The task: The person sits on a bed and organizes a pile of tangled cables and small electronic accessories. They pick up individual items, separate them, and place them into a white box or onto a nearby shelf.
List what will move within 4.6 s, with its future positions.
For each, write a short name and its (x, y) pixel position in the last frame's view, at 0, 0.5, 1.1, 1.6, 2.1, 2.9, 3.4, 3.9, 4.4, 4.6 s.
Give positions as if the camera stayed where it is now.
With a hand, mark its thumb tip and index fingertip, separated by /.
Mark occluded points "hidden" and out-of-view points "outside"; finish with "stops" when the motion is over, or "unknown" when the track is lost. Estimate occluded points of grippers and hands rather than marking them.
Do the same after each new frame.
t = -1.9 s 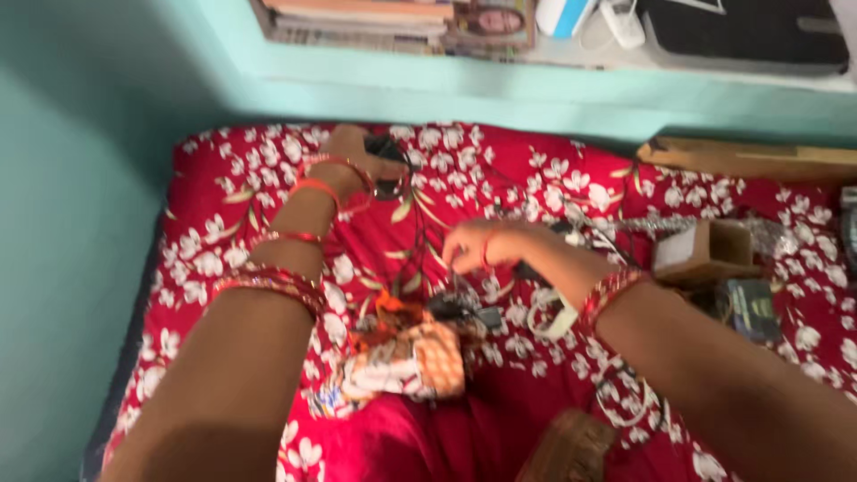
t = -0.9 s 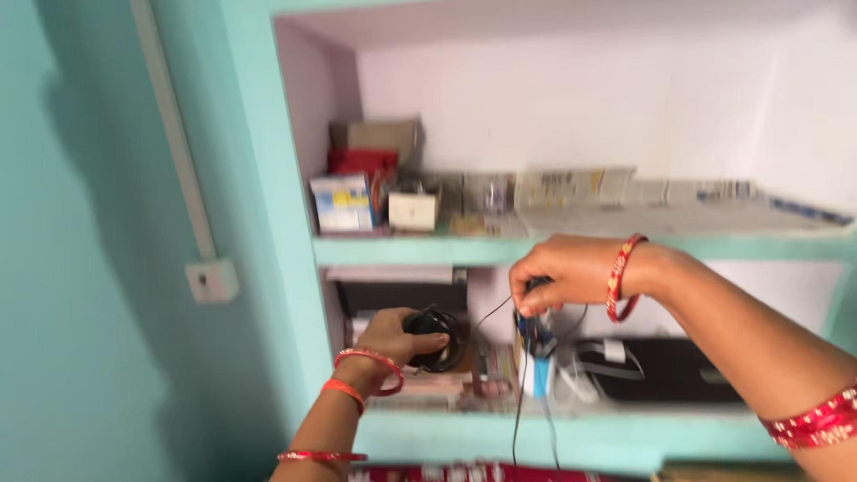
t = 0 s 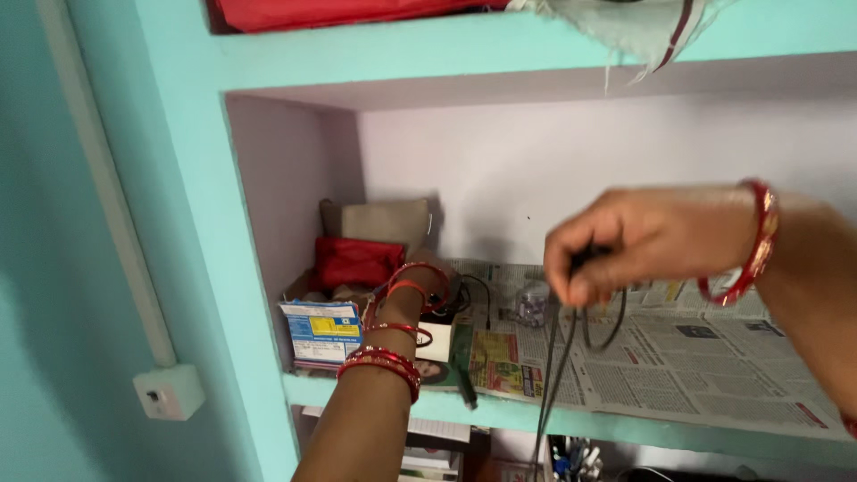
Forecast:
black coiled cable bundle: (447, 295) (448, 308) (449, 334) hidden hidden hidden hidden hidden hidden hidden
left hand: (442, 296)/(434, 292) (479, 311)/(473, 301) outside outside outside outside outside outside outside outside
right hand: (573, 308)/(580, 315) (551, 289)/(553, 297) (582, 467)/(580, 471) outside outside outside outside outside outside outside

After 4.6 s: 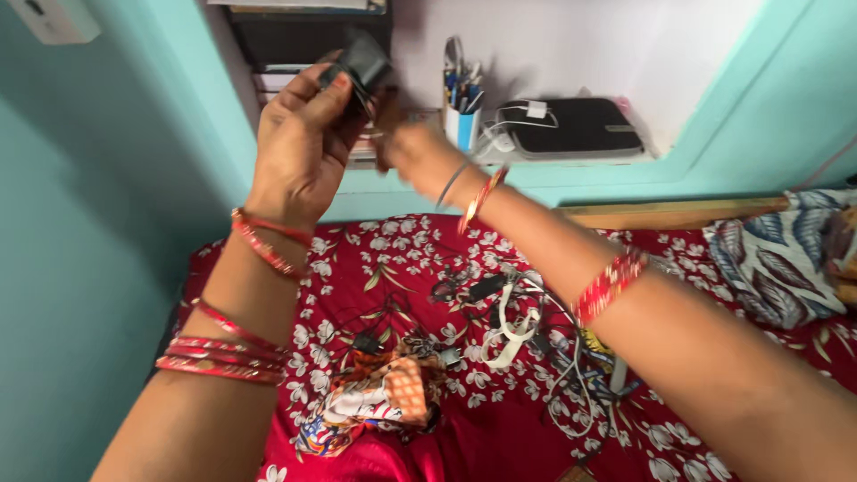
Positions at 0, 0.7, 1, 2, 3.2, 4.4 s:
black charger with thin cord: (359, 64) (329, 166) (340, 219) (387, 293) hidden (353, 217)
orange and white patterned cloth: (375, 396) (375, 396) (375, 396) (375, 396) (420, 237) (425, 445)
left hand: (348, 95)/(350, 72) (327, 175)/(328, 169) (345, 220)/(351, 210) (387, 273)/(390, 287) (440, 195)/(445, 187) (364, 197)/(345, 195)
right hand: (383, 149)/(386, 162) (356, 206)/(363, 218) (352, 220)/(360, 214) (393, 350)/(398, 357) (432, 214)/(429, 217) (413, 205)/(406, 164)

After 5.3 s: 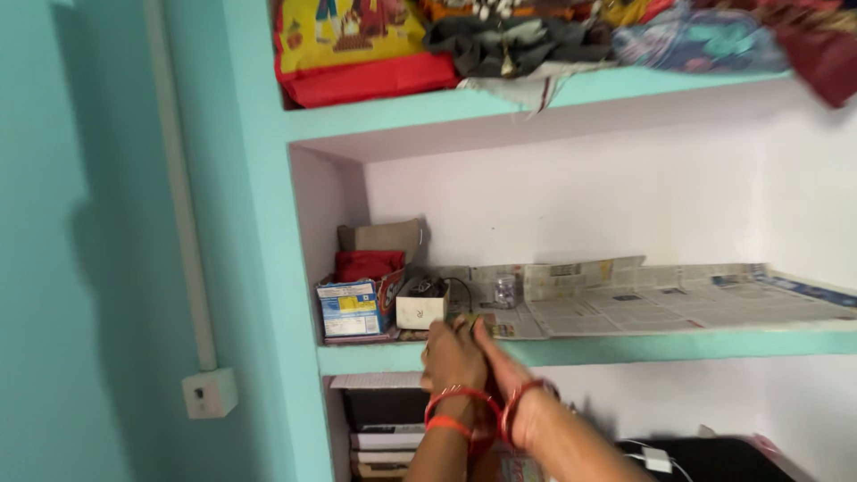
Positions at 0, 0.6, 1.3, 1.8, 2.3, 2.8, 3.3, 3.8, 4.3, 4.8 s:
black charger with thin cord: (438, 350) (436, 256) hidden hidden hidden hidden hidden hidden hidden hidden
left hand: (465, 327)/(456, 331) (432, 269)/(425, 249) (423, 287)/(425, 287) (435, 317)/(435, 313) outside/(480, 462) outside outside outside outside outside
right hand: (480, 319)/(437, 358) (437, 247)/(430, 252) (436, 300)/(440, 298) (456, 317)/(464, 318) outside outside outside outside outside outside

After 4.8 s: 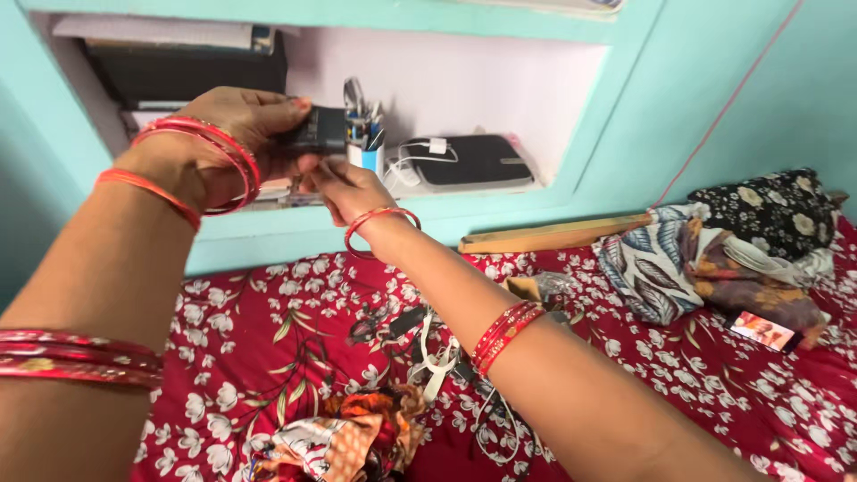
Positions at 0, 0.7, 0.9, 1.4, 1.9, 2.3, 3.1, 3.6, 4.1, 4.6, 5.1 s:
black plug adapter with cable: (316, 130) (366, 176) (403, 195) (289, 76) (377, 121) (290, 28) (319, 161) (348, 122) (321, 84) outside outside
left hand: (304, 101)/(317, 115) (345, 168)/(352, 141) (369, 179)/(396, 143) (278, 85)/(271, 57) (370, 109)/(374, 112) (248, 13)/outside (330, 88)/(347, 114) (318, 82)/(328, 105) (303, 62)/(277, 85) outside outside
right hand: (315, 176)/(305, 182) (339, 119)/(344, 105) (367, 86)/(363, 84) (330, 126)/(348, 129) (352, 49)/(364, 67) (303, 117)/(300, 132) (314, 55)/(317, 68) (362, 113)/(321, 133) (332, 75)/(311, 72) outside outside

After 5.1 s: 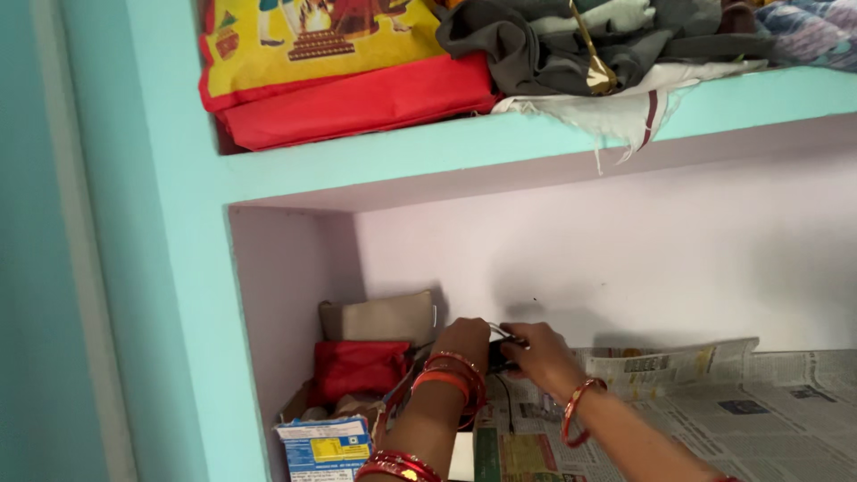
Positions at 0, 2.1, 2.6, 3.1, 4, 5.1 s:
right hand: (502, 347)/(498, 330) (511, 462)/(514, 427) outside outside outside outside

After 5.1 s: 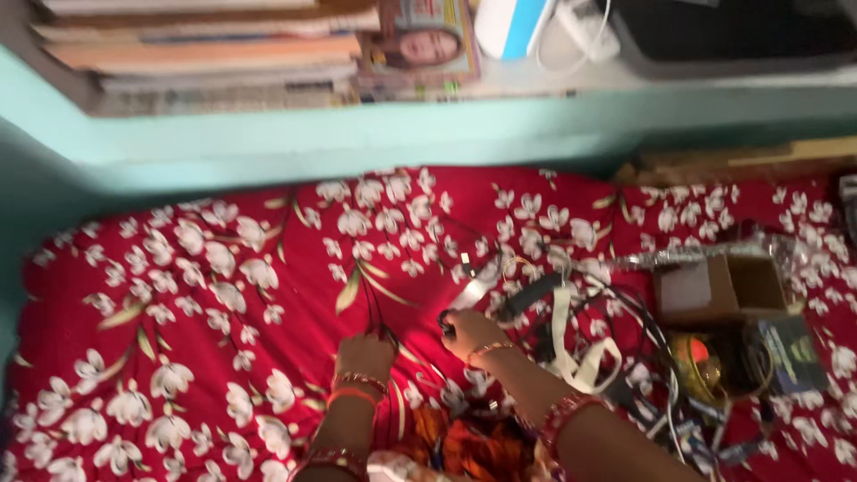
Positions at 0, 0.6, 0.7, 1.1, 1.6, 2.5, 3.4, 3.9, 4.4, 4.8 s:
small black cable bunch: (449, 325) (429, 272) (433, 259) (555, 25) hidden hidden hidden hidden hidden hidden
left hand: (382, 361)/(379, 352) (404, 276)/(403, 278) (405, 235)/(405, 254) outside unknown
right hand: (445, 336)/(450, 325) (428, 309)/(431, 294) (443, 308)/(443, 283) outside unknown

